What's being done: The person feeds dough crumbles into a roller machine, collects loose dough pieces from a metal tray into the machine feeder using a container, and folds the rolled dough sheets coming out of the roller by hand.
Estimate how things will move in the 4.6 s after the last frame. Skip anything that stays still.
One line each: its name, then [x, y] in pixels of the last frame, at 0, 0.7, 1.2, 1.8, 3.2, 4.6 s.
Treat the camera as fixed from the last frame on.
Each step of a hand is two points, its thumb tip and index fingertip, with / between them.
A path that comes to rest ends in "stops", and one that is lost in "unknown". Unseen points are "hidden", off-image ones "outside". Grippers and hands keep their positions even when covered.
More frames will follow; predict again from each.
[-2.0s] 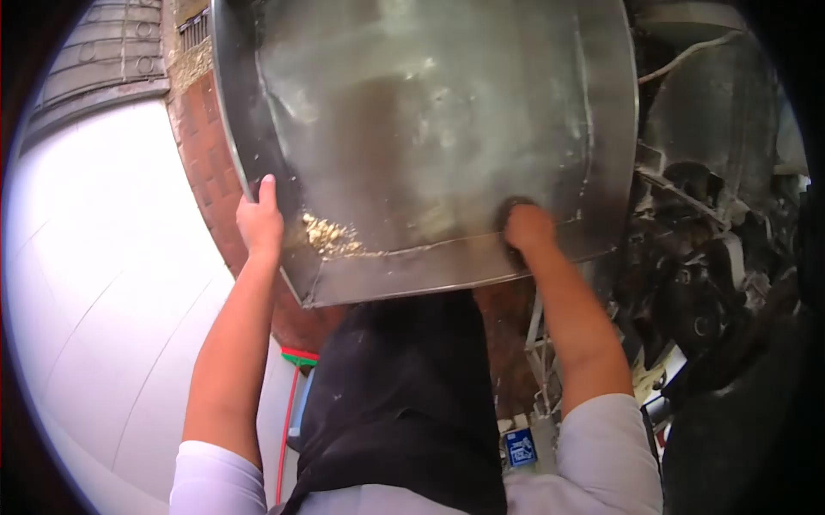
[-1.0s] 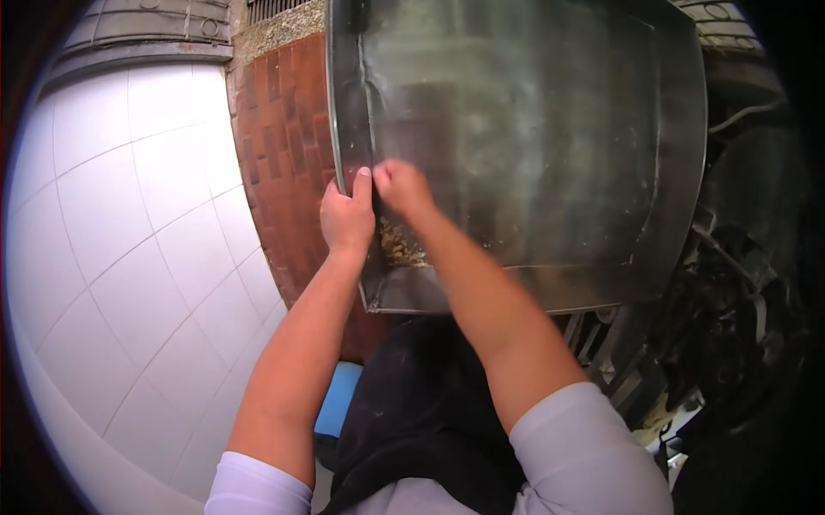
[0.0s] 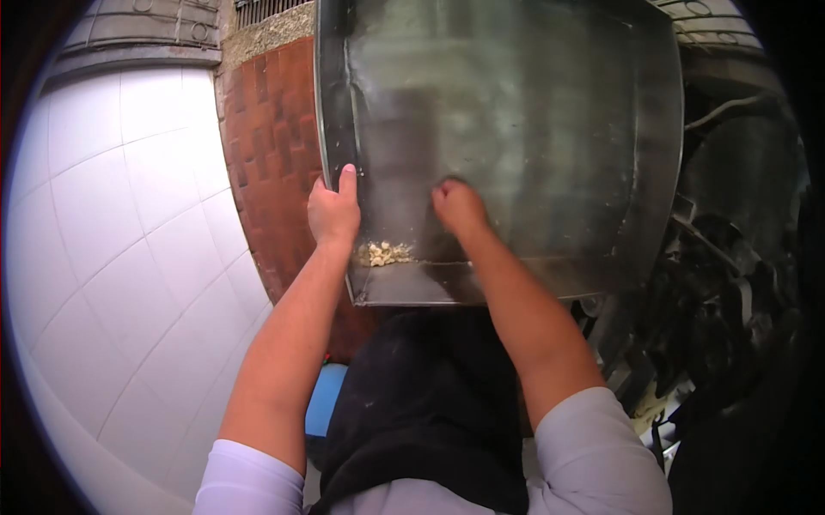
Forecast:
square metal tray: [500, 139] [494, 142] [497, 143] [497, 138] [536, 129] [500, 136]
left hand: [349, 167]/[338, 175] [350, 169]/[340, 176] [352, 168]/[341, 175] [350, 168]/[339, 172] [305, 219]/[270, 227] [340, 176]/[326, 177]
right hand: [426, 197]/[429, 203] [370, 235]/[375, 238] [389, 250]/[403, 245] [372, 247]/[373, 250] unknown

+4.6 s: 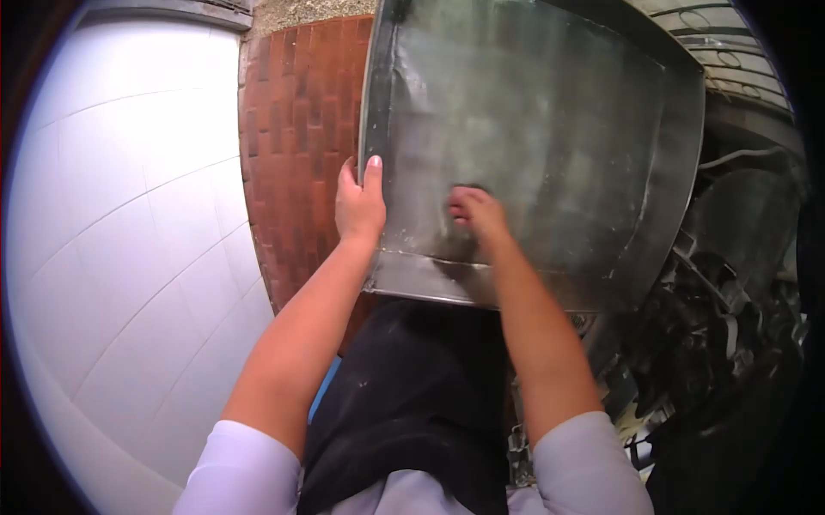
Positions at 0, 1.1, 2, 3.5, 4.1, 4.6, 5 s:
left hand: [375, 159]/[356, 158] [379, 162]/[362, 170] [377, 164]/[360, 172] [381, 163]/[369, 173] stops
right hand: [455, 200]/[450, 197] [472, 182]/[471, 182] [575, 270]/[576, 267] [397, 220]/[395, 220] [387, 241]/[389, 248] [391, 252]/[392, 253] [393, 251]/[393, 251]

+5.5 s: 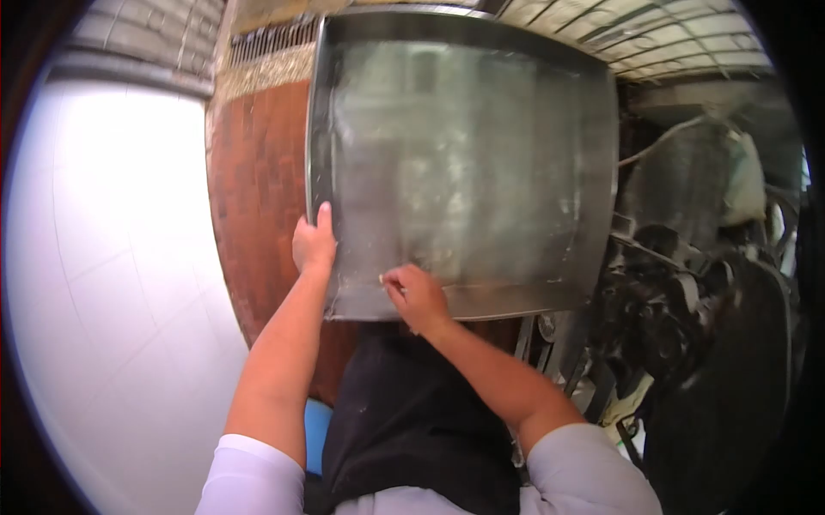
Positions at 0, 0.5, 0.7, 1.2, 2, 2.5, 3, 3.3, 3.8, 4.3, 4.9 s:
square metal tray: [458, 167] [485, 174] [517, 150] stops
tiny dough piece: [384, 278] [606, 511] hidden hidden hidden hidden hidden hidden hidden hidden hidden
left hand: [327, 205]/[314, 218] [340, 262]/[309, 232] [403, 297]/[379, 261] unknown
right hand: [390, 284]/[392, 282] outside/[605, 509] unknown

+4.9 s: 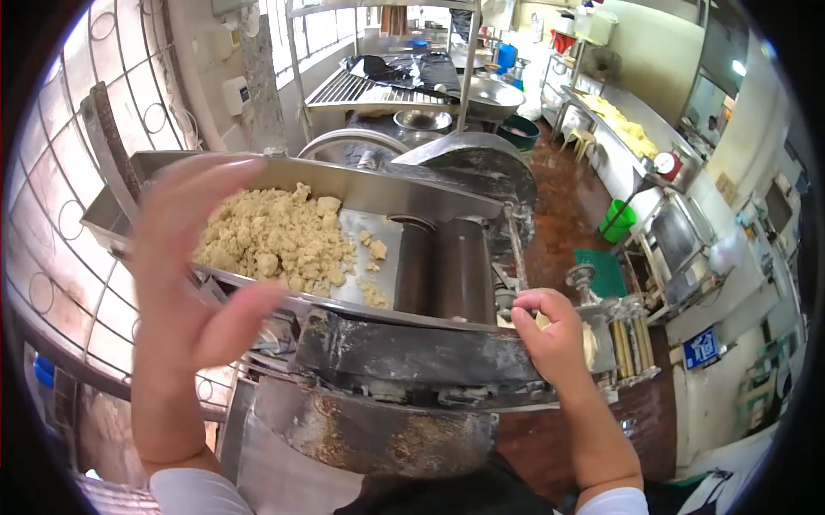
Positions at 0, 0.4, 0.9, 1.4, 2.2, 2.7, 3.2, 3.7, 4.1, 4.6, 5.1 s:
pile of dough crumbles: [277, 238] [282, 240] [352, 263] [378, 241] [350, 255] [386, 242] [393, 221] [371, 252] [391, 220] [368, 227] [350, 262]
rolled dough sheet: [586, 342] [586, 342] [586, 342] [586, 342] [620, 263] [602, 278] [578, 275] [556, 301] [580, 290] [600, 252] [595, 235]
left hand: [235, 272]/[209, 154] [241, 191]/[221, 200] [346, 216]/[305, 226] [424, 227]/[404, 239] [332, 225]/[308, 252] [423, 216]/[399, 233] [442, 211]/[419, 233] [382, 246]/[362, 258] [431, 241]/[412, 251] [393, 189]/[372, 218] [324, 212]/[299, 210]
right hand: [519, 316]/[524, 308] [560, 302]/[563, 291] [573, 312]/[572, 312] [541, 319]/[539, 319] [440, 279]/[419, 287] [450, 301]/[438, 307] [516, 320]/[507, 315] [538, 334]/[537, 335] [559, 311]/[558, 312] [456, 281]/[427, 296] [462, 271]/[428, 280]

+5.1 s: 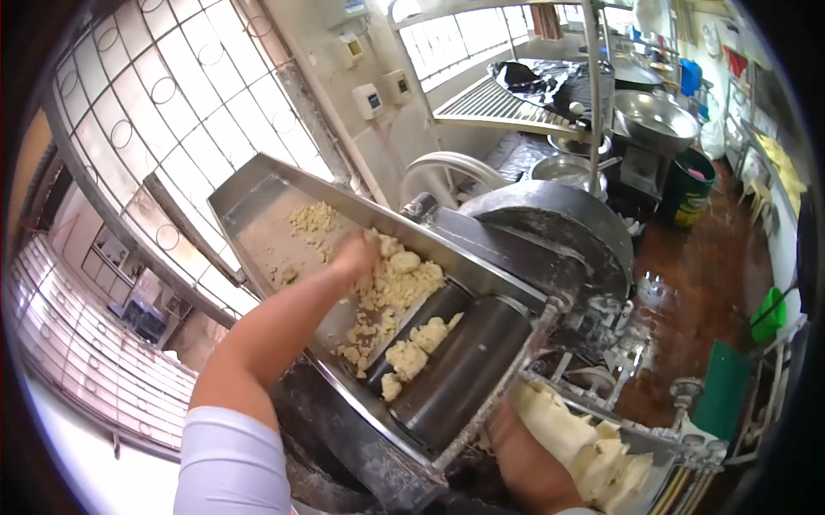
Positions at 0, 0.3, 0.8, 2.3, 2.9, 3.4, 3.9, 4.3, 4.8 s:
pile of dough crumbles: [397, 296] [407, 318] [380, 286] [402, 296] [416, 323] [311, 220] stops
rolled dough sheet: [565, 435] [566, 436] [536, 427] [564, 440] [571, 444] [569, 444] [529, 437] [559, 447] [559, 447]
left hand: [377, 245]/[363, 235] [413, 266]/[399, 258] [455, 298]/[442, 304] [406, 255]/[388, 248] [372, 326]/[367, 339] [443, 291]/[441, 295] [291, 296]/[279, 297] [168, 240]/[182, 250] [233, 215]/[239, 204]
right hand: [507, 348]/[469, 343] [507, 378]/[485, 374] [551, 430]/[554, 416] [498, 373]/[466, 375] [496, 343]/[464, 338] [520, 363]/[484, 354] [570, 414]/[542, 410] [623, 373]/[629, 358] [263, 296]/[266, 279]

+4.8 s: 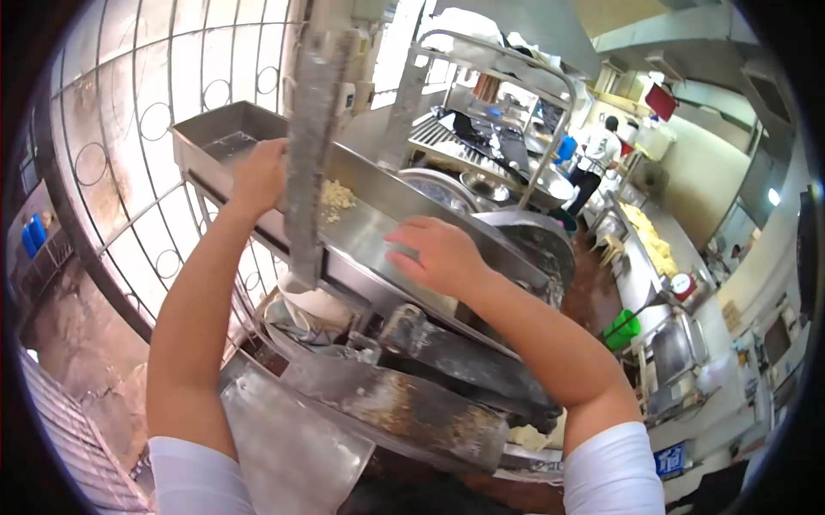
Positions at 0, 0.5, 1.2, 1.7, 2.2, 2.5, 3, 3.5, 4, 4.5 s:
pile of dough crumbles: [335, 197] [338, 198] [383, 230] [416, 254] [416, 254] [417, 255] [479, 302] hidden hidden hidden
rolled dough sheet: [535, 435] [535, 435] [535, 435] [535, 435] [535, 435] [535, 435] [535, 435] [549, 376] [509, 396] [516, 395]
left hand: [286, 156]/[281, 146] [287, 155]/[271, 140] [290, 162]/[281, 153] [234, 155]/[245, 135] [427, 187]/[391, 182] [411, 219]/[373, 216] [441, 268]/[417, 268] [481, 258]/[468, 270] [518, 315]/[497, 308] [590, 371]/[552, 354]
right hand: [395, 261]/[395, 242] [297, 208]/[297, 204] [376, 232]/[380, 230] [476, 183]/[477, 161] [621, 320]/[614, 311] [601, 363]/[592, 364] [513, 346]/[492, 356] [481, 316]/[461, 314] [482, 376]/[473, 384] [530, 399]/[526, 397]

